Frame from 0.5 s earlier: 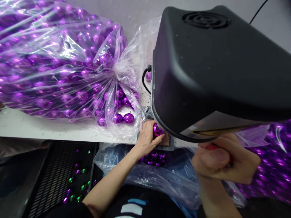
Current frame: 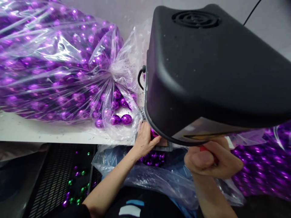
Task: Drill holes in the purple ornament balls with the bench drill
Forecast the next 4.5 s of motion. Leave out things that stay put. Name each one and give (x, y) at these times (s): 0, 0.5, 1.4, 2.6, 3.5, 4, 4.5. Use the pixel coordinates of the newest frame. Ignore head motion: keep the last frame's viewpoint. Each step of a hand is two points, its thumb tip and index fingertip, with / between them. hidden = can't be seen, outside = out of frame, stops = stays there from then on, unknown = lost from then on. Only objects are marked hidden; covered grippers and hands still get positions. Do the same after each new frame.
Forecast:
red-handled drill feed lever: hidden (215, 147) hidden (252, 69) hidden hidden (213, 150)
purple ornament ball: (126, 120) (126, 120) (126, 120) (150, 129) (156, 129) stops
left hand: (161, 135)/(159, 125) (160, 134)/(156, 125) (144, 153)/(148, 152) (156, 135)/(150, 123) (160, 134)/(156, 125) (160, 135)/(158, 127) (160, 136)/(158, 127)

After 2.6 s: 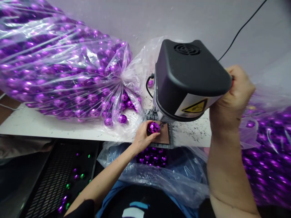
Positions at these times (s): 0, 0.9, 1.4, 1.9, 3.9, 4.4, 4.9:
red-handled drill feed lever: (232, 78) hidden hidden (208, 142) (231, 83) (231, 83) hidden
purple ornament ball: (153, 128) (159, 128) (159, 129) (158, 129) hidden hidden hidden
purple ornament ball: (122, 119) (122, 119) (122, 119) (122, 119) hidden (125, 110) (149, 132)
left hand: (159, 133)/(154, 122) (163, 132)/(160, 125) (163, 133)/(161, 126) (163, 134)/(161, 126) (133, 127)/(135, 124) (130, 114)/(128, 105) (152, 131)/(150, 127)

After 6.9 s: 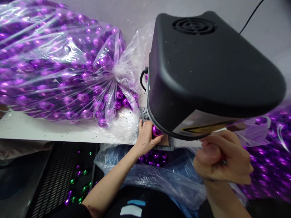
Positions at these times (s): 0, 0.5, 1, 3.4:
red-handled drill feed lever: (211, 149) (204, 148) (198, 145) hidden
left hand: (163, 135)/(160, 128) (161, 135)/(160, 126) (162, 134)/(160, 126) (150, 132)/(147, 122)
right hand: (201, 143)/(199, 140) (200, 144)/(199, 145) (189, 141)/(187, 136) unknown

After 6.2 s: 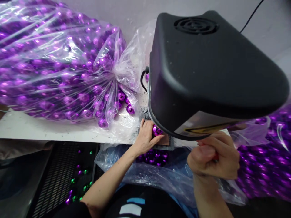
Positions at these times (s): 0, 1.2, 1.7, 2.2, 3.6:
red-handled drill feed lever: (211, 153) hidden hidden hidden (258, 78)
purple ornament ball: (130, 110) (130, 110) (130, 110) (129, 121) (153, 126)
left hand: (163, 135)/(161, 126) (143, 166)/(140, 149) (110, 124)/(113, 121) (133, 125)/(131, 118) (157, 130)/(154, 122)

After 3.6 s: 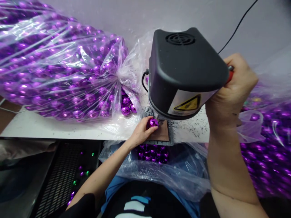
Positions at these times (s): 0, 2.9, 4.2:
red-handled drill feed lever: (230, 74) (227, 126) hidden
left hand: (157, 126)/(155, 119) (163, 131)/(160, 122) (133, 114)/(133, 104)
right hand: (208, 64)/(212, 77) (208, 108)/(203, 112) (219, 61)/(210, 76)

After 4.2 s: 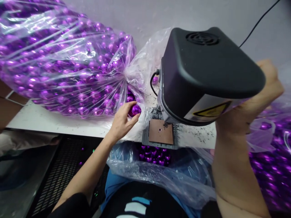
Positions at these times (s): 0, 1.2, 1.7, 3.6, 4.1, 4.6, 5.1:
red-handled drill feed lever: hidden hidden hidden (269, 110) (265, 98) (261, 86) (257, 75)
purple ornament ball: (135, 110) (163, 128) (163, 129) (162, 129) hidden hidden hidden
purple ornament ball: (130, 111) (130, 111) (130, 111) (130, 111) (130, 111) (132, 107) (155, 126)
left hand: (139, 115)/(139, 104) (166, 134)/(163, 122) (168, 133)/(166, 126) (168, 133)/(164, 124) (171, 171)/(169, 145) (136, 110)/(133, 102) (158, 128)/(155, 121)
right hand: (245, 65)/(228, 80) (245, 64)/(230, 79) (257, 78)/(231, 84) (251, 101)/(228, 99) (254, 66)/(230, 82) (246, 64)/(229, 81) (242, 65)/(230, 80)

